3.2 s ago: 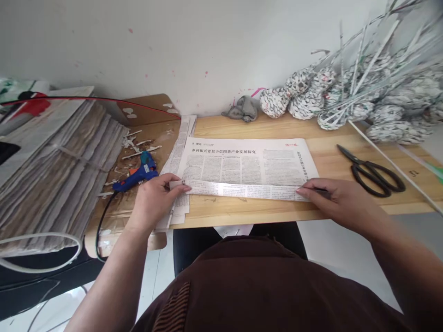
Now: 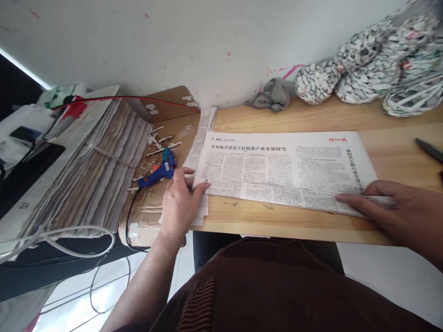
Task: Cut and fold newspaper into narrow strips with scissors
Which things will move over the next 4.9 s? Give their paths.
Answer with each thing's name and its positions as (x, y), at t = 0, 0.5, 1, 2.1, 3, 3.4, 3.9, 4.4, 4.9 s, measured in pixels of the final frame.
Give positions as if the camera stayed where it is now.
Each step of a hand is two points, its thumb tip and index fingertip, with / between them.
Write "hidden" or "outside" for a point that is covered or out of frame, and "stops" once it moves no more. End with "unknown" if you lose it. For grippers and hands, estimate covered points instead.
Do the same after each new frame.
narrow newspaper strip: (277, 195) (280, 195) (278, 192) (283, 197) (309, 199) (271, 198) (274, 197) stops
left hand: (205, 184)/(192, 173) (204, 185)/(204, 185) (212, 181)/(210, 170) (226, 187)/(216, 187) (227, 187)/(216, 186) (226, 187)/(214, 185) (218, 185)/(206, 185) (212, 186)/(203, 183) (209, 185)/(200, 184)

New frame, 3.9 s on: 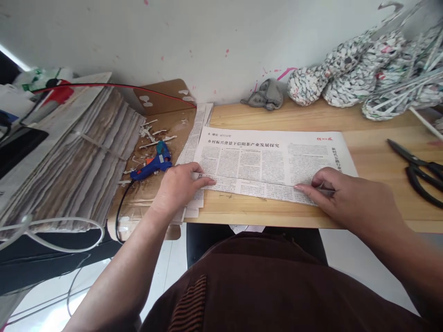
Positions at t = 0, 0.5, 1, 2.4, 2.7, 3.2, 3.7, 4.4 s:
left hand: (213, 179)/(201, 178) (207, 179)/(198, 177) (204, 178)/(195, 177) (198, 180)/(198, 178) (197, 198)/(210, 182) (233, 231)/(231, 186) (253, 232)/(247, 182) (278, 241)/(272, 189)
right hand: (299, 185)/(320, 188) (296, 187)/(321, 191) (297, 188)/(322, 195) (296, 187)/(319, 196) (296, 187)/(320, 196) (302, 185)/(320, 194) (318, 184)/(338, 195) (337, 187)/(350, 196)

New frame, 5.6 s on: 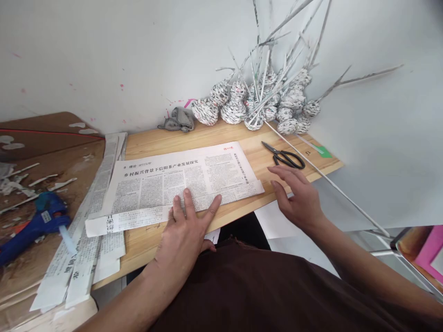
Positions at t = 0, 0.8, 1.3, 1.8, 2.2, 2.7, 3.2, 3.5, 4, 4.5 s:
left hand: (207, 242)/(219, 196) (189, 254)/(179, 205) (185, 260)/(187, 206) (179, 245)/(184, 206) unknown
right hand: (275, 181)/(268, 169) (242, 219)/(236, 191) (230, 226)/(216, 196) (210, 238)/(198, 208) (253, 214)/(244, 190) (252, 216)/(258, 183) (214, 227)/(195, 212) stops

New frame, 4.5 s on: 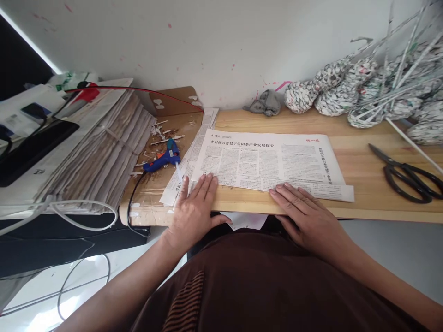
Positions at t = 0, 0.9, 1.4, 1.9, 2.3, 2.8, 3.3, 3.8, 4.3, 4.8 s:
printed newspaper sheet: (269, 160) (269, 160) (269, 160) (269, 160) (269, 160) (269, 160) (265, 162) (266, 163) (254, 150) (259, 152)
narrow newspaper strip: (263, 184) (260, 181) (260, 182) (260, 183) (258, 183) (258, 185) (252, 185) (240, 174) (241, 164) (244, 165)
black scissors: (403, 174) (403, 174) (403, 174) (403, 174) (403, 174) (403, 174) (403, 174) (403, 174) (401, 174) (395, 195)
left hand: (231, 219)/(220, 178) (255, 218)/(263, 188) (253, 218)/(259, 186) (252, 217)/(259, 188) (251, 214)/(257, 187) (237, 192)/(244, 179) (246, 209)/(250, 206) (284, 193)/(275, 172) (276, 185)/(268, 169) (286, 187)/(279, 177)
right hand: (281, 212)/(273, 191) (264, 216)/(260, 190) (323, 217)/(319, 188) (342, 199)/(347, 179) (332, 190)/(348, 196) (332, 205)/(335, 194) (331, 217)/(323, 205) (320, 231)/(315, 219) (410, 180)/(414, 176) (385, 203)/(369, 207)

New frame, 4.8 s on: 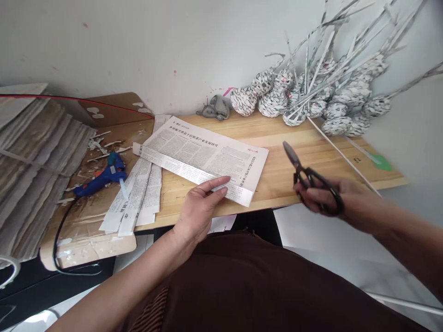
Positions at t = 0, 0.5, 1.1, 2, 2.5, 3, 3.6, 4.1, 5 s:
printed newspaper sheet: (205, 157) (204, 157) (205, 160) (208, 159) (208, 161) (214, 165) stops
black scissors: (310, 180) (291, 228) (279, 222) (278, 221) (276, 221) (269, 217) (267, 221) (261, 216) (299, 232)
left hand: (231, 188)/(227, 179) (238, 192)/(231, 182) (243, 201)/(231, 183) (242, 201)/(231, 183) (237, 197)/(227, 180) (236, 199)/(227, 180) (237, 199)/(228, 181) (237, 200)/(229, 181) (220, 189)/(212, 172)
right hand: (303, 188)/(298, 192) (282, 234)/(288, 245) (266, 231)/(270, 237) (263, 229)/(282, 234) (263, 235)/(282, 234) (254, 227)/(275, 237) (249, 228)/(274, 236) (244, 219)/(268, 235) (282, 233)/(297, 252)

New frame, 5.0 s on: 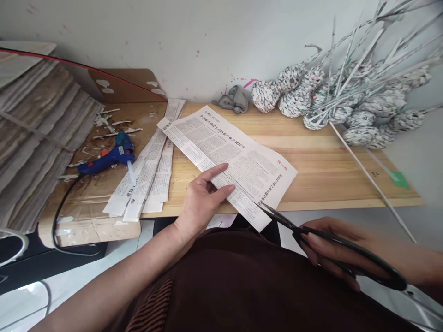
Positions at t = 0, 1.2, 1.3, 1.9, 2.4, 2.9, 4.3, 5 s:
printed newspaper sheet: (230, 159) (240, 171) (238, 171) (243, 178) (240, 178) (244, 177) (251, 176) (254, 176)
narrow newspaper strip: (206, 166) (220, 191) (219, 192) (218, 198) (216, 199) (214, 193) (225, 194) (225, 188)
black scissors: (318, 242) (280, 233) (278, 234) (271, 242) (270, 242) (268, 238) (266, 227) hidden
left hand: (235, 186)/(227, 166) (242, 208)/(232, 175) (241, 208)/(230, 174) (240, 216)/(227, 175) (237, 217)/(224, 174) (229, 204)/(217, 166) (242, 210)/(230, 170) (233, 195)/(222, 163)
right hand: (302, 241)/(311, 260) (260, 236)/(279, 256) (259, 239)/(272, 256) (251, 250)/(253, 249) (249, 250)/(259, 255) (248, 254)/(265, 251) (246, 235)/(257, 238) unknown

